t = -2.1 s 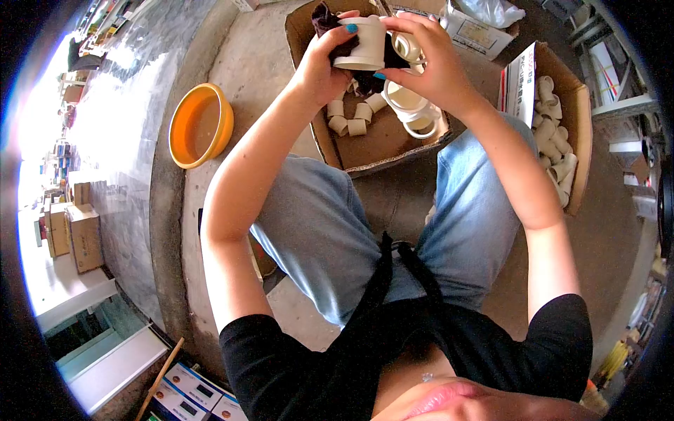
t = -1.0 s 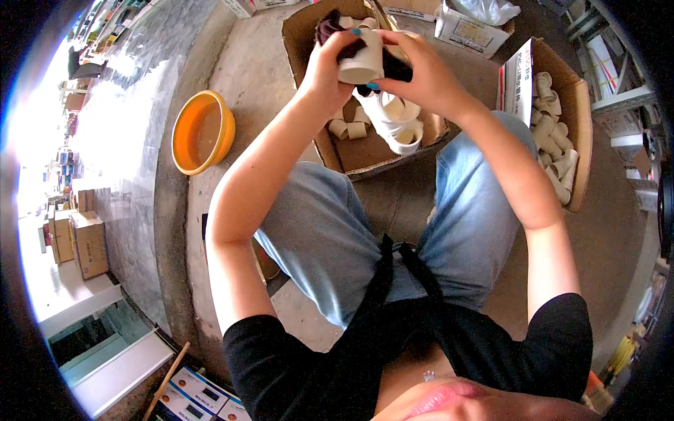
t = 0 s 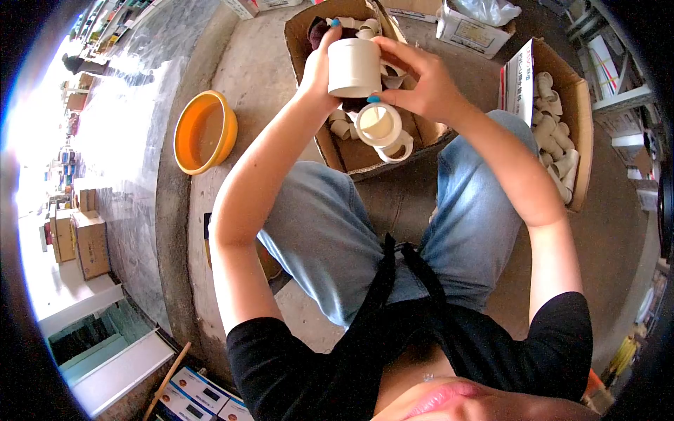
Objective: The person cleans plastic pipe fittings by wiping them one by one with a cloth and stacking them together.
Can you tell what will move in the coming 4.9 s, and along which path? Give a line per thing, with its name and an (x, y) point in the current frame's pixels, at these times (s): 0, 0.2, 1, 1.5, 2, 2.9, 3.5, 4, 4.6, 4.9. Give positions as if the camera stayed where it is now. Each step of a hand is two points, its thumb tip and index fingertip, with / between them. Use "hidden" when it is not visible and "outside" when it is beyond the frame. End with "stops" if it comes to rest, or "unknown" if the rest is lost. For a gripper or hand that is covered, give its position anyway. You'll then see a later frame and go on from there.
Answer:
dark maroon cloth: (321, 35) (329, 44) (385, 71) (359, 75) (370, 63) (360, 70) (357, 45) (363, 95) (328, 39) (339, 48)
strung bunch of white pipe fittings: (372, 105) (380, 94) (384, 107) (389, 110) (381, 87) (389, 98) (374, 104) (383, 114) (388, 82) (413, 76)
left hand: (331, 29)/(358, 38) (298, 17)/(330, 11) (381, 45)/(363, 36) (335, 61)/(371, 49) (377, 59)/(362, 37) (334, 54)/(382, 38) (342, 30)/(372, 30) (351, 40)/(377, 43) (308, 25)/(313, 23) (335, 39)/(334, 31)
right hand: (380, 92)/(374, 37) (383, 80)/(388, 31) (392, 83)/(392, 37) (390, 88)/(385, 30) (396, 69)/(381, 32) (399, 88)/(396, 25) (388, 89)/(385, 19) (385, 95)/(379, 21) (400, 65)/(410, 19) (413, 54)/(426, 14)

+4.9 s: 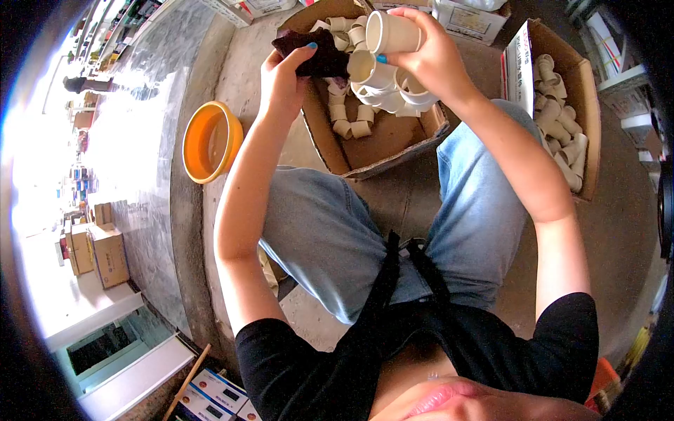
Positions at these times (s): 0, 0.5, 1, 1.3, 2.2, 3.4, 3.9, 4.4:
dark maroon cloth: (316, 55) (320, 59) (340, 72) (336, 99) (347, 98) (336, 88) (325, 76) (330, 86)
strung bunch of white pipe fittings: (390, 74) (378, 90) (379, 91) (375, 98) (381, 96) (370, 99) (365, 89) (372, 104)
left hand: (309, 47)/(309, 39) (323, 46)/(305, 36) (342, 63)/(318, 34) (349, 80)/(338, 51) (346, 72)/(340, 52) (349, 74)/(338, 63) (326, 68)/(329, 39) (336, 75)/(330, 61)
right hand: (387, 52)/(394, 8) (381, 71)/(378, 30) (376, 76)/(370, 33) (377, 89)/(355, 51) (374, 66)/(368, 31) (379, 76)/(365, 36) (382, 69)/(367, 25) (375, 72)/(376, 46)

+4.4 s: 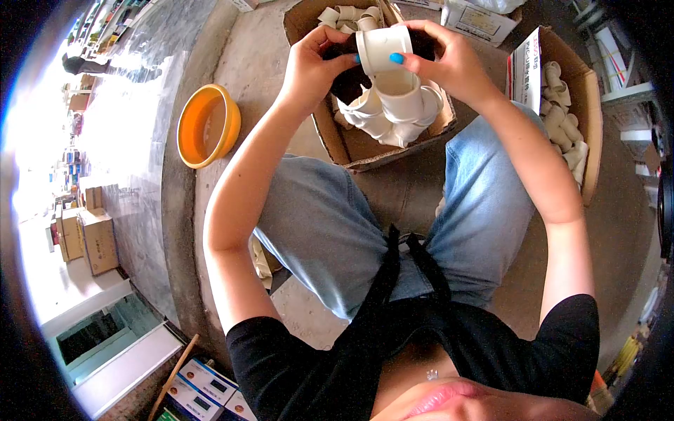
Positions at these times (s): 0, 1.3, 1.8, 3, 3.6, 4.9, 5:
dark maroon cloth: (348, 69) (353, 70) (341, 71) (343, 51) (342, 69) (346, 57) (346, 59)
strung bunch of white pipe fittings: (392, 93) (386, 83) (387, 85) (382, 76) (380, 90) (385, 81) (385, 86)
left hand: (355, 59)/(350, 44) (357, 45)/(360, 34) (354, 57)/(353, 50) (355, 39)/(338, 26) (352, 48)/(357, 50) (357, 40)/(344, 32) (360, 43)/(351, 30)
right hand: (401, 60)/(400, 33) (402, 65)/(398, 10) (386, 60)/(399, 28) (404, 62)/(407, 5) (398, 62)/(403, 26) (403, 65)/(402, 10) (406, 68)/(405, 15)

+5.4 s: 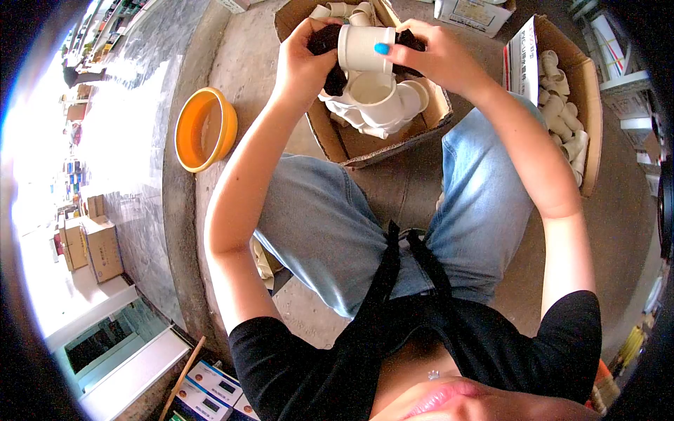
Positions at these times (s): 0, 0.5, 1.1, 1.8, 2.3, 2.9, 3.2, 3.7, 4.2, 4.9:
dark maroon cloth: (330, 55) (335, 61) (331, 56) (329, 57) (334, 45) (342, 29) (346, 35) (342, 59) (339, 56) (338, 49)
strung bunch of white pipe fittings: (374, 86) (373, 88) (371, 88) (368, 81) (378, 76) (382, 57) (387, 60) (368, 90) (373, 88) (375, 82)
left hand: (345, 47)/(342, 27) (349, 45)/(339, 32) (344, 46)/(339, 26) (337, 38)/(332, 29) (345, 55)/(334, 17) (311, 36)/(317, 6) (343, 52)/(326, 17) (368, 62)/(361, 31) (331, 26)/(338, 30) (344, 57)/(343, 29)
right hand: (385, 48)/(397, 54) (383, 36)/(378, 26) (385, 51)/(394, 50) (380, 65)/(372, 3) (394, 33)/(393, 33) (392, 29)/(399, 8) (387, 45)/(395, 12) (374, 83)/(381, 33) (365, 83)/(368, 32) (394, 25)/(385, 44)

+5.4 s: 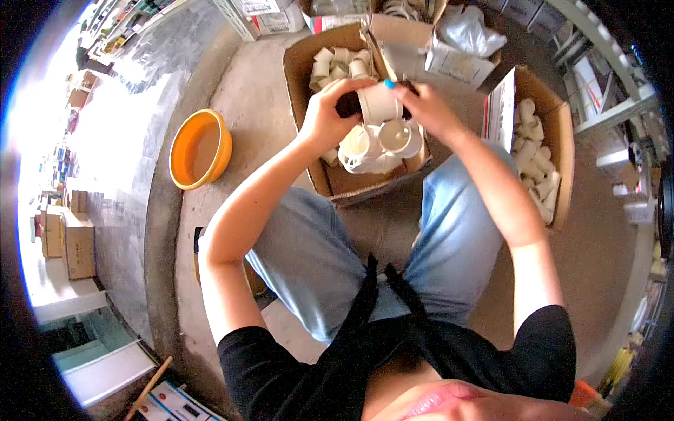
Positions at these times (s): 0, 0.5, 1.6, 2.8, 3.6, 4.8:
dark maroon cloth: (351, 103) (327, 85) (341, 82) (344, 82) (334, 58) (339, 116)
strung bunch of white pipe fittings: (379, 133) (354, 135) (366, 127) (366, 122) (371, 97) (362, 106)
left hand: (360, 113)/(370, 84) (349, 96)/(331, 73) (355, 90)/(341, 71) (350, 87)/(347, 71) (319, 58)/(317, 45) (352, 85)/(349, 89)
right hand: (390, 91)/(393, 104) (372, 111)/(374, 65) (371, 100)/(377, 70) (377, 84)/(377, 86) (404, 72)/(392, 60) (392, 77)/(393, 72)

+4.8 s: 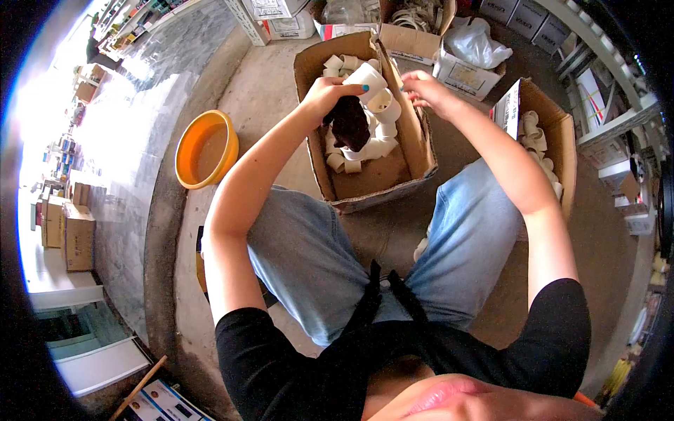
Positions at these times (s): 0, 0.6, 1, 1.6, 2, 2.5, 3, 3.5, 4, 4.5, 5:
dark maroon cloth: (349, 120) (348, 117) (339, 108) (392, 90) (384, 112) (367, 109) (358, 100) (349, 93) (359, 98) (351, 96) (350, 97)
strung bunch of white pipe fittings: (371, 112) (379, 109) (388, 113) (388, 139) (393, 133) (381, 135) (379, 134) (363, 127) (377, 131) (355, 128) (371, 124)
left hand: (362, 90)/(359, 94) (357, 83)/(354, 91) (333, 79)/(335, 86) (388, 115)/(383, 82) (389, 132)/(383, 73) (376, 121)/(369, 83) (353, 76)/(376, 77) (344, 72)/(363, 72) (366, 82)/(369, 77) (358, 85)/(352, 76) (342, 75)/(366, 70)
right hand: (401, 84)/(401, 80) (401, 81)/(398, 86) (398, 81)/(399, 84) (399, 87)/(393, 89) (386, 96)/(383, 96) (379, 101)/(372, 97) (380, 86)/(375, 70) (378, 100)/(371, 65) (383, 114)/(377, 72) (369, 110)/(359, 67) (385, 108)/(378, 60)

